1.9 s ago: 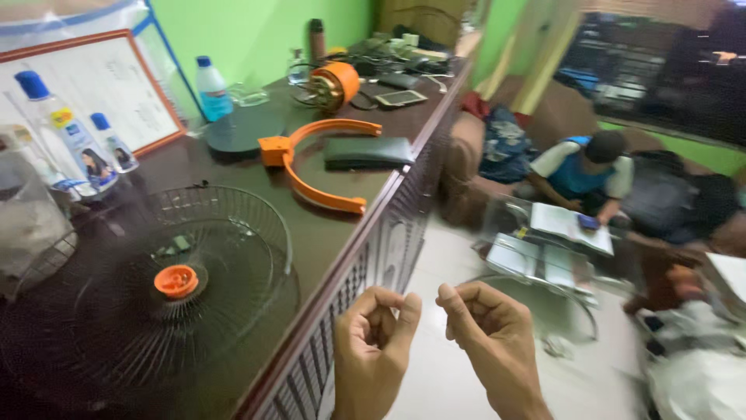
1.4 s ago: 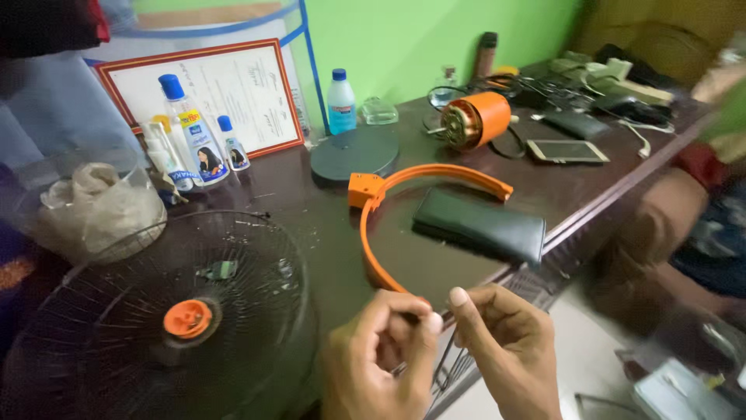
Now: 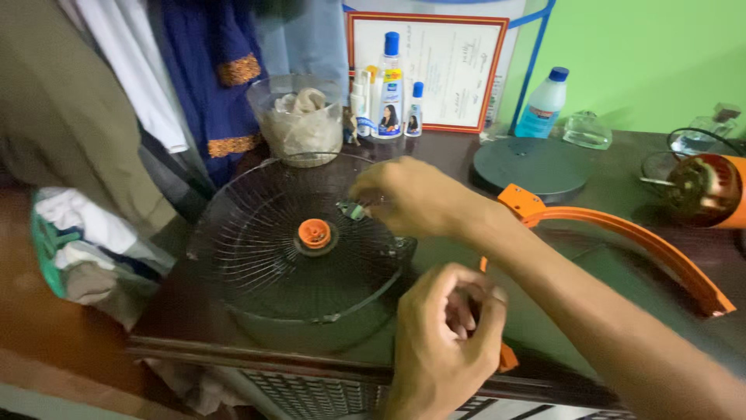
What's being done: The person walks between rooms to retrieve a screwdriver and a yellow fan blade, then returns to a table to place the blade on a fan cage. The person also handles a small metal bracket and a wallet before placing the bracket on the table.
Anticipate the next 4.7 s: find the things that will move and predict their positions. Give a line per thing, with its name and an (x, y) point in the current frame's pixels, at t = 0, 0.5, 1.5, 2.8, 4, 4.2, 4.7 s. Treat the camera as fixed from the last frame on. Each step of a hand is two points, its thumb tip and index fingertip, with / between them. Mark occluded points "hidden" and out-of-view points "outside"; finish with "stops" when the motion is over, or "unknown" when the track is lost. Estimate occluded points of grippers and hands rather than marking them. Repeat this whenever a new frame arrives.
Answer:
small metal bracket: (356, 211) (380, 221) (443, 247) (482, 269) (486, 252) (480, 251) (490, 259)
orange U-shaped plastic fan mount: (537, 215) (537, 215) (537, 215) (531, 210) (552, 166) (515, 205) (520, 215)
left hand: (502, 295)/(487, 294) (510, 301)/(498, 302) (465, 288)/(446, 263) (488, 262)/(488, 274) (488, 247)/(486, 259) (482, 250)/(481, 263) (502, 266)/(497, 269)
right hand: (377, 212)/(357, 197) (369, 218)/(368, 214) (494, 271)/(484, 249) (559, 212)/(539, 201) (605, 188)/(605, 165) (548, 224)/(548, 204) (577, 267)/(574, 231)

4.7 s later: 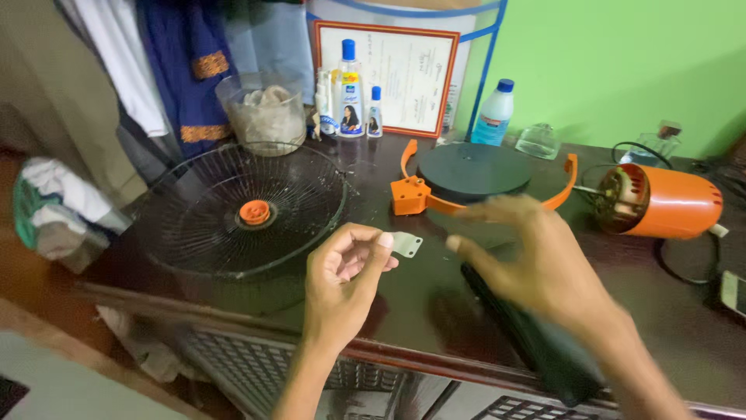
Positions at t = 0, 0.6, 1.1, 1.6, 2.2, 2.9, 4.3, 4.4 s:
small metal bracket: (406, 244) (302, 340) outside outside outside outside outside outside
left hand: (387, 240)/(389, 245) (281, 359)/(276, 346) outside outside outside outside outside outside
right hand: (461, 248)/(466, 218) (329, 355)/(318, 347) outside outside outside outside outside outside

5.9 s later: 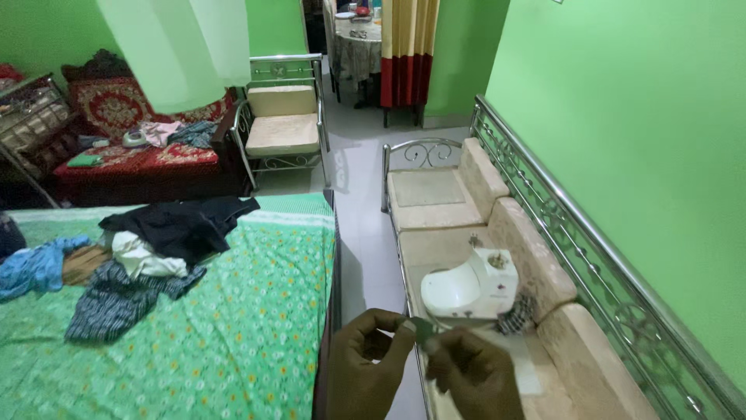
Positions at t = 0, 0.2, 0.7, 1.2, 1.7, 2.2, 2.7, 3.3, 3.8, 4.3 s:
small metal bracket: (421, 329) (415, 254) (396, 150) (369, 84) (369, 56) (361, 33) (350, 19) (357, 13) stops
left hand: (412, 325)/(412, 330) (405, 251)/(404, 254) (390, 153)/(391, 160) (364, 83)/(364, 90) (366, 53)/(366, 59) (356, 32)/(357, 37) (345, 17)/(346, 19) (353, 9)/(354, 11) stops
right hand: (429, 347)/(424, 350) (422, 271)/(419, 274) (404, 156)/(401, 162) (376, 91)/(373, 98) (376, 60)/(374, 65) (365, 35)/(364, 41) (354, 23)/(353, 27) stops

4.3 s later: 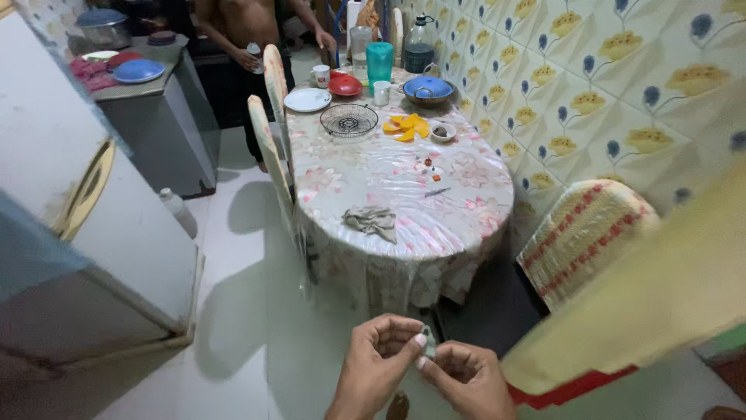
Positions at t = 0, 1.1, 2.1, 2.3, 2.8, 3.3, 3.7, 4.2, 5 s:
small metal bracket: (428, 343) (413, 154) (418, 150) (417, 149) (417, 133) hidden hidden hidden hidden
left hand: (420, 341)/(420, 334) (398, 158)/(399, 161) (381, 199)/(375, 191) (382, 196)/(375, 189) (383, 195)/(374, 191) (404, 130)/(395, 139) (444, 112)/(420, 124) (502, 263)/(511, 273) outside
right hand: (425, 363)/(430, 371) (424, 161)/(425, 167) (424, 153)/(427, 156) (423, 150)/(426, 154) (436, 146)/(438, 154) (429, 155)/(426, 165) (450, 167)/(446, 180) (507, 322)/(512, 325) outside

